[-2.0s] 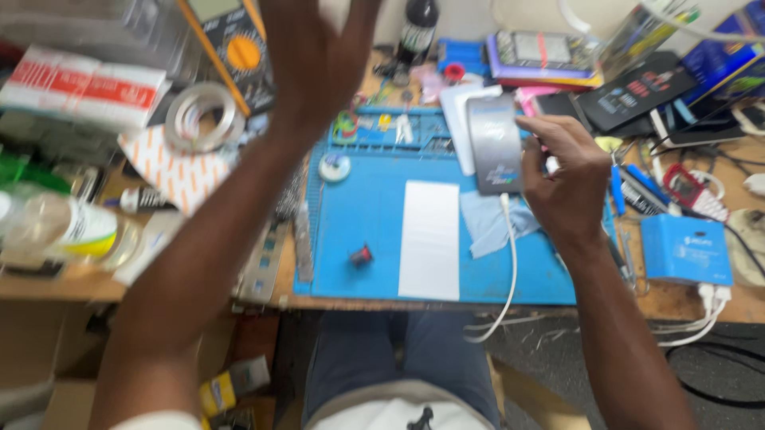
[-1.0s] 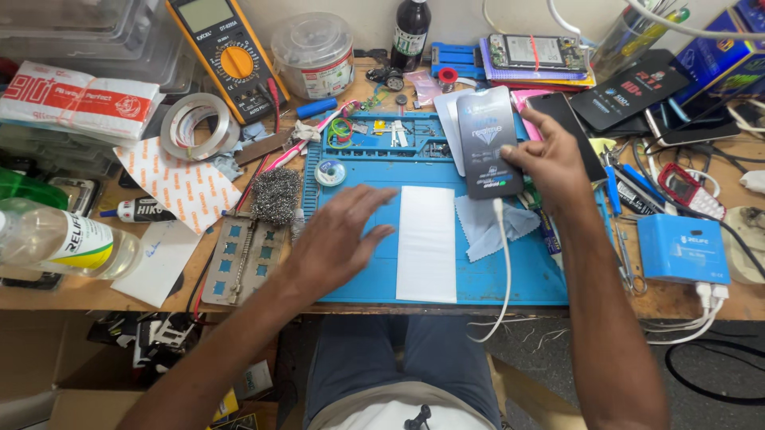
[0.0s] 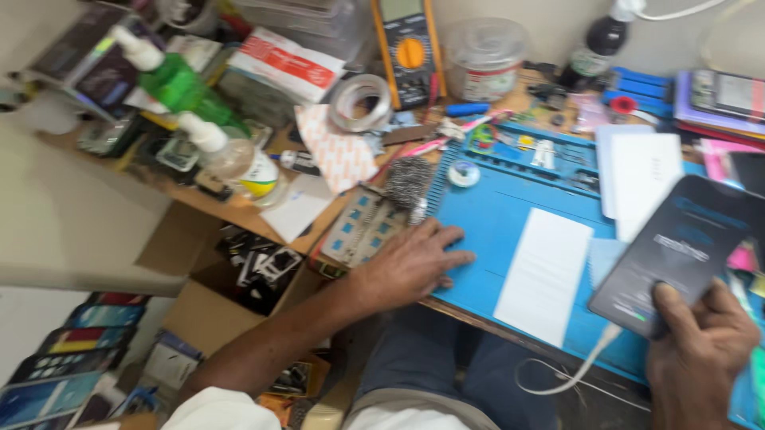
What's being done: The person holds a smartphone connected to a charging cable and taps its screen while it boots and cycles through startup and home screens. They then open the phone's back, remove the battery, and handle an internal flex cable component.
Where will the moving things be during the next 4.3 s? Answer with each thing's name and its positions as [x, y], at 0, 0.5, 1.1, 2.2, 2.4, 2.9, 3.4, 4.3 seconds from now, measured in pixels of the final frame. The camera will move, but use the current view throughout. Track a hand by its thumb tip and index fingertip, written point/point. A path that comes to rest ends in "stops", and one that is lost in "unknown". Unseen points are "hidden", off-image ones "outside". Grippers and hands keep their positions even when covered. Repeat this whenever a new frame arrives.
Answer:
black smartphone with printed screen protector: [672, 254] [642, 228] [612, 181] [558, 136] [566, 150] [568, 151] [565, 159] [565, 158]
white charging cable: [569, 382] [550, 361] [557, 319] [531, 284] [527, 293] [528, 292] [535, 288] [531, 295]
left hand: [447, 272]/[472, 247] [404, 145]/[404, 112] [605, 168]/[620, 155] [518, 100]/[593, 118] [532, 111]/[596, 126] [534, 110]/[604, 128] [537, 116]/[603, 127] [533, 117]/[604, 129]
right hand: [651, 282]/[669, 269] [630, 259]/[643, 239] [605, 213]/[621, 188] [540, 195]/[562, 140] [543, 166]/[585, 102] [589, 147]/[632, 95] [630, 148]/[658, 117] [619, 154]/[649, 126]

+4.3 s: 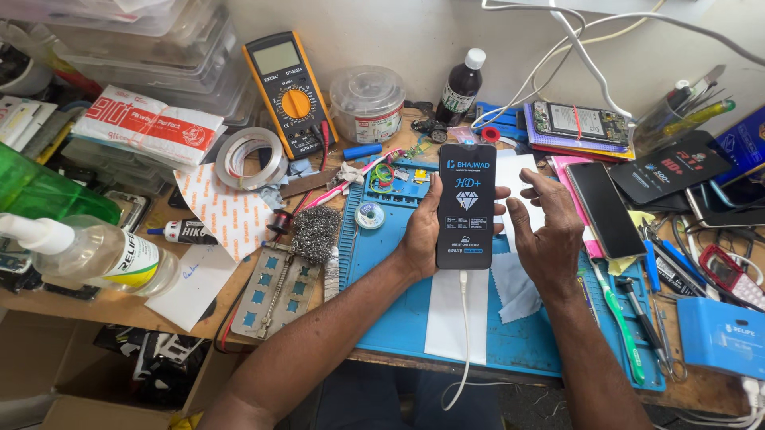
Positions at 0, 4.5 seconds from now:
right hand: [509, 199]/[525, 173] outside

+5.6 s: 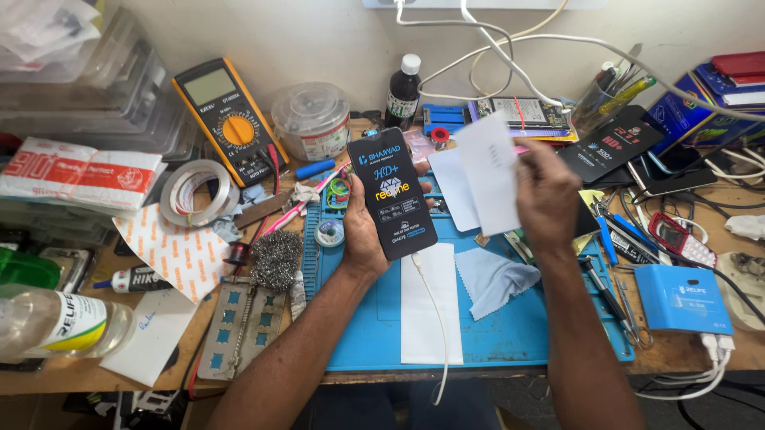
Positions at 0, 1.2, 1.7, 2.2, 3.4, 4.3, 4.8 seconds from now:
black smartphone with printed screen protector: [392, 193] [418, 204] [430, 213] [432, 214] [377, 182] [429, 216] [424, 211]
white charging cable: [441, 325] [439, 339] [440, 348] [439, 348] [438, 322] [443, 355] [440, 355]
white paper sleeve with small print: [491, 172] [438, 208] stops
left hand: [349, 173]/[410, 161] [376, 180]/[436, 181] [395, 187]/[444, 192] [393, 186]/[451, 191] [327, 167]/[388, 147] [397, 191]/[450, 193] [391, 182]/[447, 183]
right hand: [518, 163]/[519, 138] [407, 247]/[402, 209] [434, 214]/[432, 163] [465, 201]/[466, 151] [412, 265]/[406, 226] [422, 234]/[414, 181] [453, 212]/[446, 169]

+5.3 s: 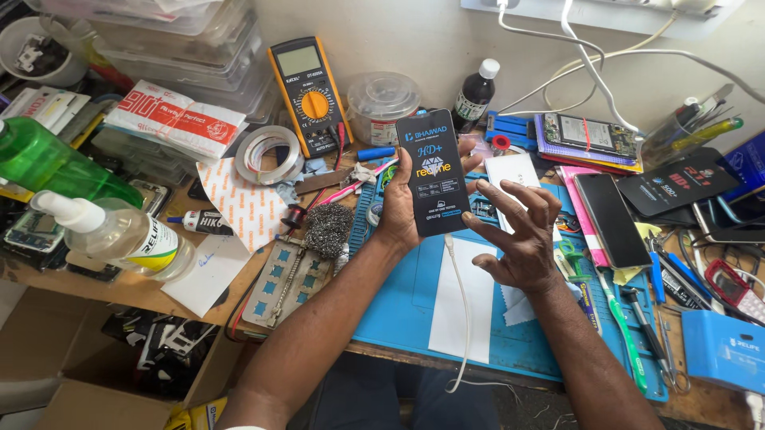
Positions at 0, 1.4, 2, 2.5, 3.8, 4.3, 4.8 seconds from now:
black smartphone with printed screen protector: [434, 173] [477, 236] [479, 239] [480, 243] [481, 243] [476, 237] [471, 238]
white charging cable: [466, 311] [470, 369] [470, 370] [470, 368] [470, 371] [470, 369] [469, 365]
left hand: [396, 146]/[454, 132] [476, 194]/[482, 188] [471, 195]/[473, 194] [469, 190]/[473, 189] [469, 194]/[471, 194] [464, 188]/[468, 187] [459, 192]/[458, 195]
right hand: [468, 262]/[463, 221] [496, 202]/[490, 198] [499, 202]/[488, 198] [492, 209]/[485, 200] [497, 209]/[487, 198] [488, 212]/[479, 206] [484, 210]/[473, 204]

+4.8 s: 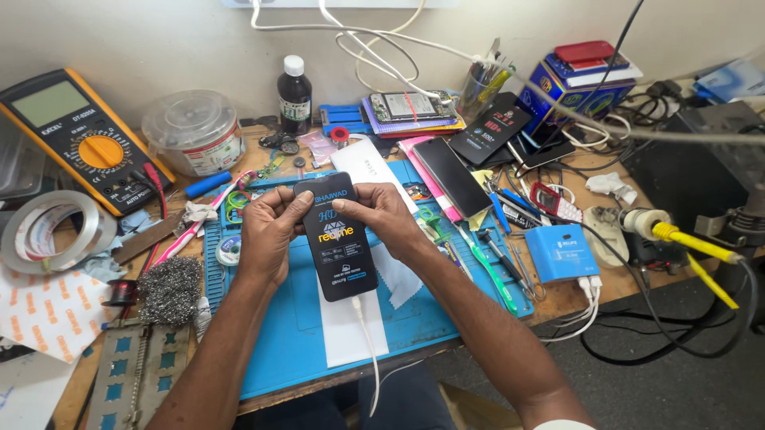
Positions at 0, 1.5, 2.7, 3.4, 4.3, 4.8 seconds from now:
black smartphone with printed screen protector: [337, 236] [339, 235] [343, 233] [345, 233] [346, 231] [351, 221]
left hand: [308, 196]/[309, 199] [312, 194]/[314, 197] [315, 191]/[319, 196] [315, 189]/[320, 197] [316, 190]/[321, 195] [300, 183]/[335, 187]
right hand: [337, 206]/[328, 202] [341, 202]/[331, 202] [344, 199]/[335, 200] [348, 199]/[340, 200] [349, 198]/[340, 196] [356, 186]/[347, 188]

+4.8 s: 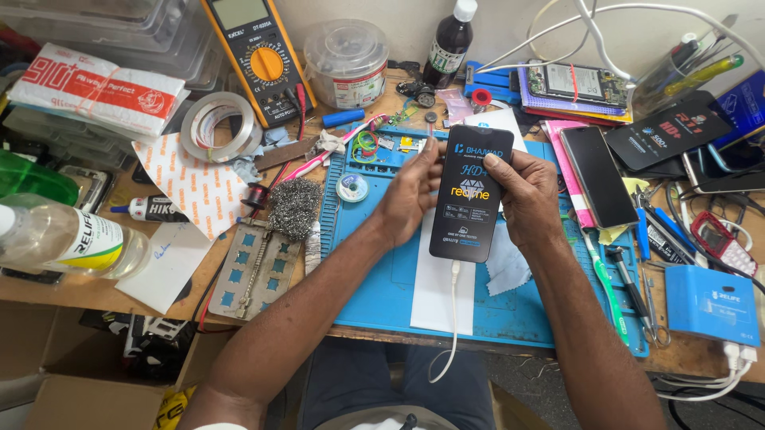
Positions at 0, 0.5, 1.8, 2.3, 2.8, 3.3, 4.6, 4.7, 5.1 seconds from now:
black smartphone with printed screen protector: [471, 193] [485, 182] [453, 148] [454, 152] [464, 165] [468, 174] [467, 178] [466, 175] [446, 153]
white charging cable: [454, 328] [455, 317] [451, 298] [450, 298] [450, 308] [449, 312] [446, 317] [446, 314] [447, 300]
left hand: [433, 140]/[464, 154] [448, 166]/[496, 169] [412, 137]/[465, 136] [415, 138]/[472, 138] [427, 147]/[485, 154] [434, 156]/[478, 164] [440, 157]/[485, 171] [436, 154]/[486, 163] [409, 139]/[465, 140]
right hand: [491, 158]/[478, 157] [509, 154]/[498, 151] [469, 184]/[461, 149] [468, 189]/[460, 161] [499, 161]/[516, 116] [477, 174]/[478, 136] [495, 163]/[498, 117] [502, 158]/[505, 116] [481, 175]/[475, 140]

